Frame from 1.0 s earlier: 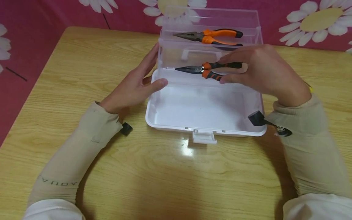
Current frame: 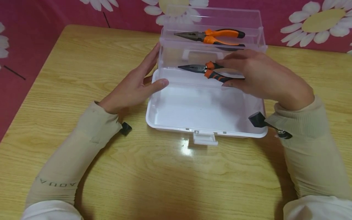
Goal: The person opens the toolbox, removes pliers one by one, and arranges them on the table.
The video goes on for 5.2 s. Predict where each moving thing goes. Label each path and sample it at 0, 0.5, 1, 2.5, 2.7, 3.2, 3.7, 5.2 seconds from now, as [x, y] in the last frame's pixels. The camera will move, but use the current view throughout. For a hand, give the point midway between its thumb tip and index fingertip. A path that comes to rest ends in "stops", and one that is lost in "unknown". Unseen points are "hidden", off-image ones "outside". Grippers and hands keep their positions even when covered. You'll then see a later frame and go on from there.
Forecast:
black-handled pliers with orange stripes: [211, 70] [212, 68] [214, 67] [212, 60] [214, 59] [226, 51] [253, 41] [317, 52]
right hand: [221, 78] [223, 77] [224, 71] [220, 67] [221, 68] [228, 64] [243, 57] [295, 75]

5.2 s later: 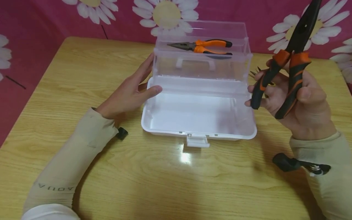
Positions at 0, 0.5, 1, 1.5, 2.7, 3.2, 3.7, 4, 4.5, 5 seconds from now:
black-handled pliers with orange stripes: [291, 59] [290, 62] [298, 60] [302, 57] [291, 63] [282, 68] [271, 77] [264, 81] [256, 88] [254, 92]
right hand: [275, 79] [280, 81] [284, 79] [290, 77] [284, 74] [277, 80] [268, 88] [262, 91] [255, 97] [252, 103]

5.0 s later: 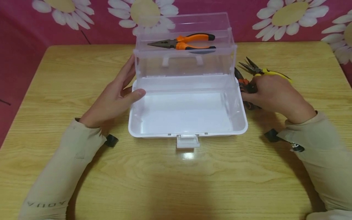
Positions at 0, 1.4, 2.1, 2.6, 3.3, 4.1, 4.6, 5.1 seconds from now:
right hand: [242, 95] [247, 99] [252, 94] [250, 84] [246, 73] [231, 54] [219, 45] [212, 35]

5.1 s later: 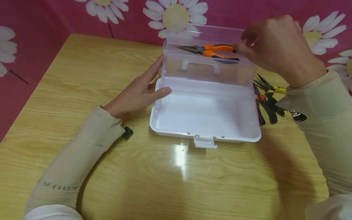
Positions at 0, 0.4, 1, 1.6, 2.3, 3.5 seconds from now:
right hand: [240, 48] [226, 47] [214, 52] [210, 54] [209, 54] [211, 58]

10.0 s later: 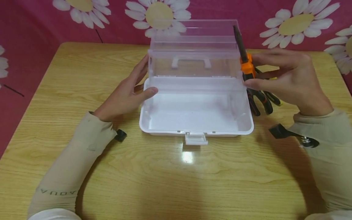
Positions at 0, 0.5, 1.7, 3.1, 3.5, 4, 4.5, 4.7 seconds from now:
orange-handled long-nose pliers: [247, 65] [261, 64] [302, 54] [325, 48] [324, 52] [322, 56] [319, 60] [317, 63]
right hand: [249, 72] [260, 73] [293, 64] [311, 60] [313, 62] unknown

